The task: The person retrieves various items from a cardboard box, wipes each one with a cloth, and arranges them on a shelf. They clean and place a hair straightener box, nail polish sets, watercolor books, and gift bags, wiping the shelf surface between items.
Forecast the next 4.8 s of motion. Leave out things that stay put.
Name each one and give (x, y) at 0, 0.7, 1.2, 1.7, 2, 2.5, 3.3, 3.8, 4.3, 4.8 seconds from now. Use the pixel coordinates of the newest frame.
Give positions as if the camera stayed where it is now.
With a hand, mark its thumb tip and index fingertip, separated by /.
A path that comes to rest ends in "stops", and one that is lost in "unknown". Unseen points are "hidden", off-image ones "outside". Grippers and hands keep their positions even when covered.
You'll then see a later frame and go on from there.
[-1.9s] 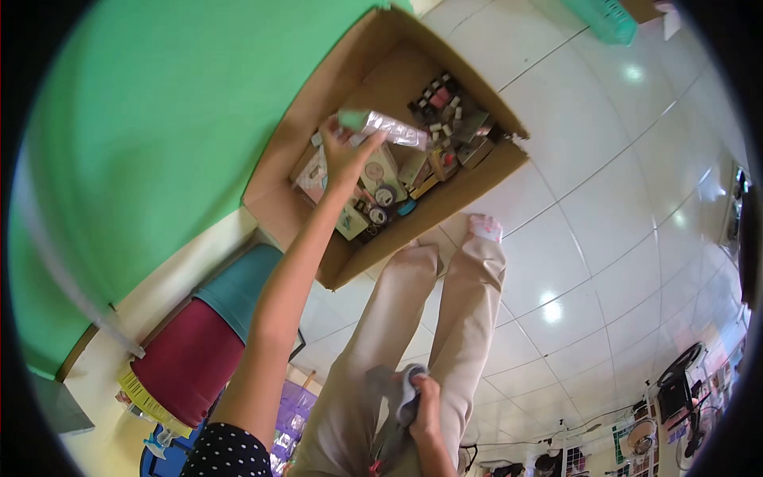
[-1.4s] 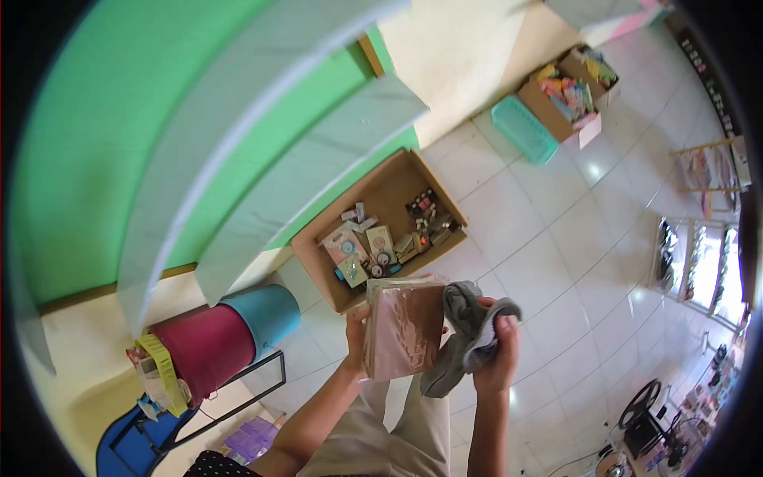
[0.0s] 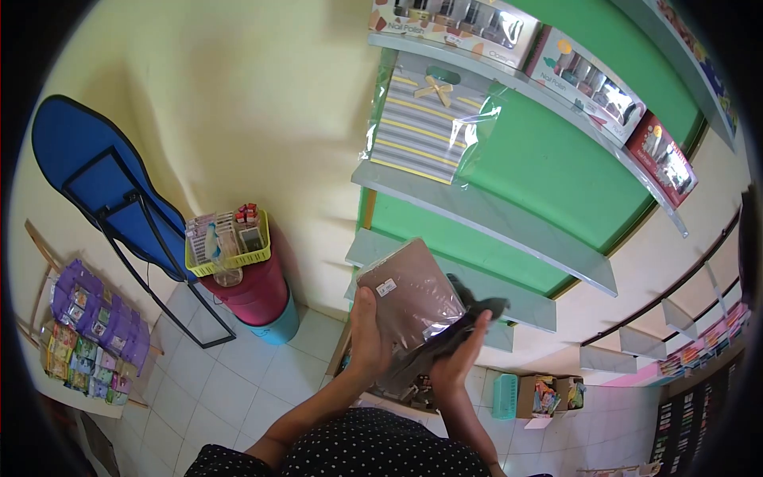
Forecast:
brown plastic-wrapped case: (411, 298) (407, 265) (430, 149) (427, 150) (426, 149) (434, 145) (431, 144) (434, 151) hidden hidden
gray cleaning cloth: (459, 324) (459, 301) (474, 176) (469, 185) (506, 218) (502, 323) (501, 373) (493, 381) (422, 419) (408, 411)
left hand: (361, 289)/(380, 275) (382, 236)/(395, 232) (416, 169)/(409, 132) (403, 168)/(398, 129) (404, 170)/(393, 133) (450, 177)/(428, 118) (450, 177)/(429, 121) (442, 236)/(415, 199) (383, 372)/(401, 361) (350, 366)/(354, 359)
right hand: (488, 313)/(470, 300) (433, 293)/(455, 264) (446, 170)/(461, 160) (449, 180)/(466, 171) (492, 206)/(503, 207) (496, 316)/(500, 314) (499, 365)/(502, 363) (489, 372)/(491, 372) (418, 415)/(418, 418) (404, 411)/(406, 412)

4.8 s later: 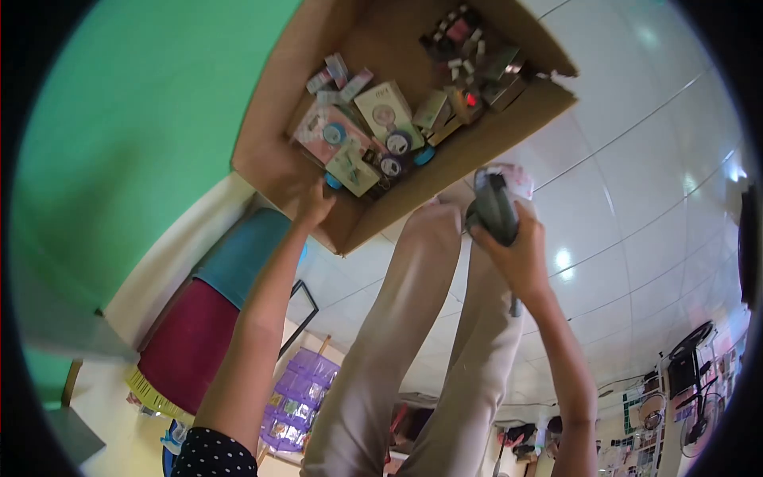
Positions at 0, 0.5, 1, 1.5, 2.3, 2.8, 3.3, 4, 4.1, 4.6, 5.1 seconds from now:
gray cleaning cloth: (495, 210) (468, 173) (437, 173) (491, 184) (503, 217) (551, 290) hidden hidden hidden hidden hidden
pale green plastic-wrapped case: (353, 169) (356, 171) (342, 174) (424, 189) (440, 227) (464, 271) hidden hidden hidden hidden hidden
pink bunny gift bag: (330, 132) (330, 132) (330, 132) (335, 140) (330, 150) (305, 173) outside hidden hidden hidden hidden
left hand: (336, 197)/(327, 177) (344, 177)/(334, 154) (334, 189)/(329, 176) (329, 138)/(342, 143) (323, 152)/(315, 158) (282, 197)/(275, 192) unknown
right hand: (483, 230)/(494, 213) (452, 180)/(462, 175) (413, 196)/(432, 175) (463, 212)/(470, 182) (475, 249)/(483, 217) (512, 328)/(521, 272) unknown

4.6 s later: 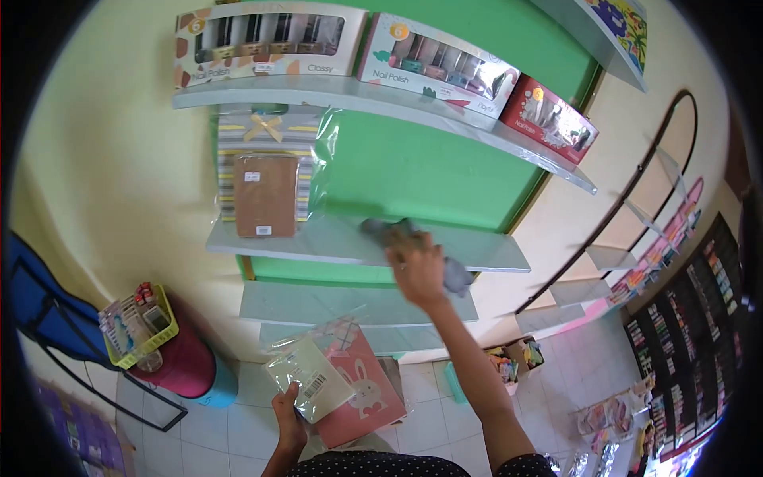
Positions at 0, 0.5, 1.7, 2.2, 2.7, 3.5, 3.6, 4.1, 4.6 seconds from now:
gray cleaning cloth: (411, 248) (442, 248) (410, 400) (498, 412) (504, 414) (506, 411) (507, 411) (481, 400) (457, 371)
pale green plastic-wrapped case: (310, 379) (308, 370) (380, 364) (504, 365) (527, 368) (520, 367) (520, 367) (486, 350) (395, 355)
pink bunny gift bag: (354, 388) (353, 377) (407, 352) (465, 262) (508, 211) (502, 202) stops
left hand: (292, 385)/(300, 384) (293, 375)/(293, 376) (371, 371)/(369, 366) (435, 289)/(439, 258) (494, 207)/(501, 183) (485, 198)/(496, 185) (486, 200)/(495, 186) (485, 351)/(473, 326) (370, 342)/(394, 338)
right hand: (408, 252)/(406, 238) (443, 255)/(440, 249) (399, 380)/(401, 351) (506, 382)/(499, 349) (531, 387)/(524, 366) (529, 385)/(522, 369) (529, 385)/(522, 369) (485, 374)/(479, 361) (463, 340)/(458, 326)

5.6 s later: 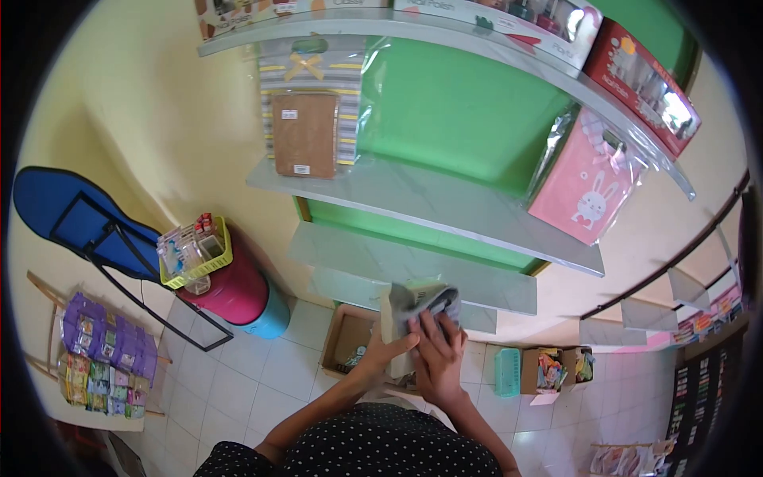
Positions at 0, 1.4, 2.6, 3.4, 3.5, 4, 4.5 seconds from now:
gray cleaning cloth: (427, 310) (567, 389) (552, 392) (504, 394) (495, 379) (501, 236) (424, 194)
pale green plastic-wrapped case: (408, 324) (594, 224) (582, 213) stops
left hand: (411, 334)/(411, 309) (592, 226)/(587, 201) (566, 232)/(548, 217) (528, 375)/(533, 360) (513, 357)/(507, 354) (373, 313)/(380, 306) (309, 329)/(312, 321)
right hand: (417, 349)/(415, 318) (590, 387)/(586, 378) (573, 389)/(569, 382) (514, 384)/(509, 384) (510, 380)/(505, 375) (516, 224)/(521, 204) (422, 200)/(422, 193)

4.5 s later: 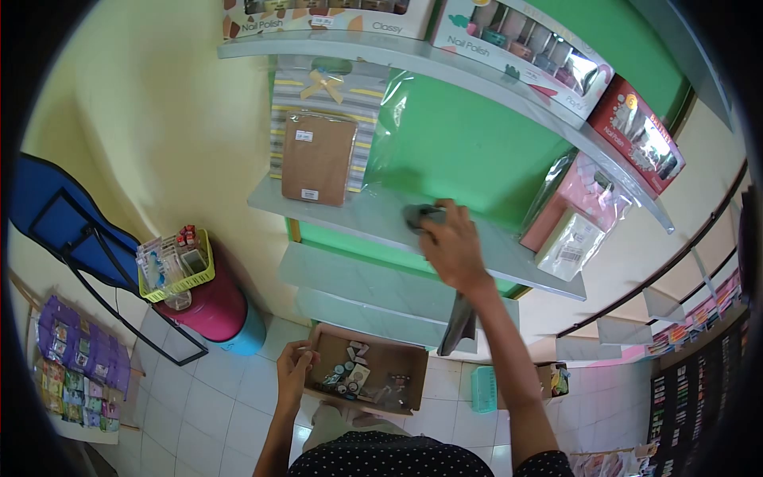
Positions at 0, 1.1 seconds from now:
gray cleaning cloth: (432, 227) (382, 218)
right hand: (430, 233)/(428, 225) (386, 223)/(384, 226)

